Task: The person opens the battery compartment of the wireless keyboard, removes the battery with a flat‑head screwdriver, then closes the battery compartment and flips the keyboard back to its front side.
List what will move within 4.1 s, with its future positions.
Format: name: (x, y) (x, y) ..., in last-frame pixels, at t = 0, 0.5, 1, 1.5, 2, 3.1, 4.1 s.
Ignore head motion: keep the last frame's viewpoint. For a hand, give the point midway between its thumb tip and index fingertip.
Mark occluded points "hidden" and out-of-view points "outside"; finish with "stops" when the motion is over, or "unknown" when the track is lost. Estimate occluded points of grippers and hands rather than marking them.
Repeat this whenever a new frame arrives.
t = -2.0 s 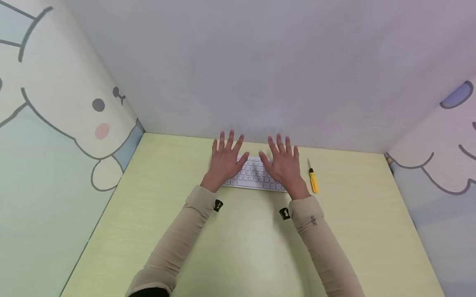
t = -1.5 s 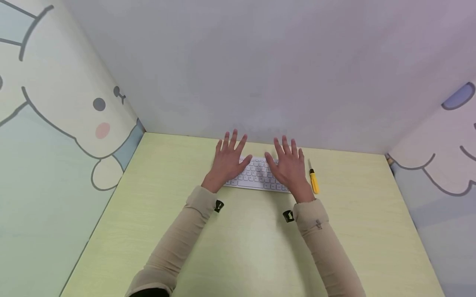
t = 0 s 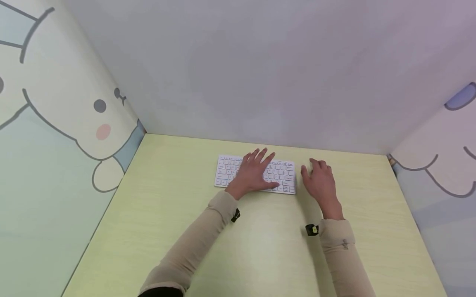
right hand: (310, 164) (319, 173) (319, 180) stops

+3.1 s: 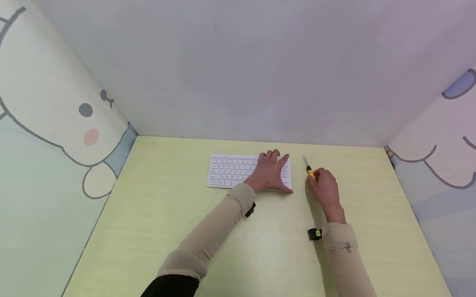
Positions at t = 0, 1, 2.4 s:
white wireless keyboard: (250, 172) (249, 165) (248, 156)
left hand: (292, 174) (295, 162) (290, 143)

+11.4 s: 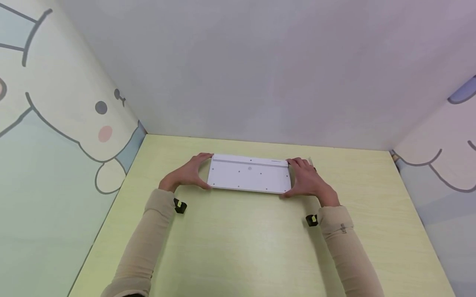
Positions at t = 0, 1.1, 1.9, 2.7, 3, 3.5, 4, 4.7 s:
left hand: (210, 172) (211, 172) (227, 163) (248, 164) (251, 165) stops
right hand: (286, 179) (283, 179) (282, 166) (275, 166) stops

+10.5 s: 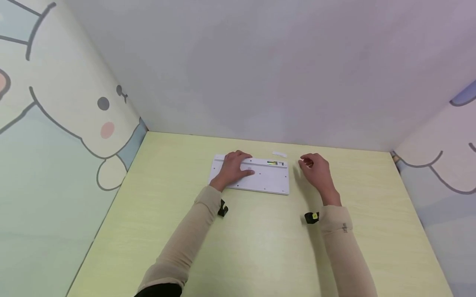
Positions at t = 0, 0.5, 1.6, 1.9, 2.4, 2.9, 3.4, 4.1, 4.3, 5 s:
yellow-handled screwdriver: (317, 173) (317, 173) (317, 175) (319, 173) (318, 169) (315, 166) (306, 163) (295, 164) stops
right hand: (303, 161) (315, 168) (321, 178) (322, 176) (323, 171) (317, 166) (307, 164) (295, 165) stops

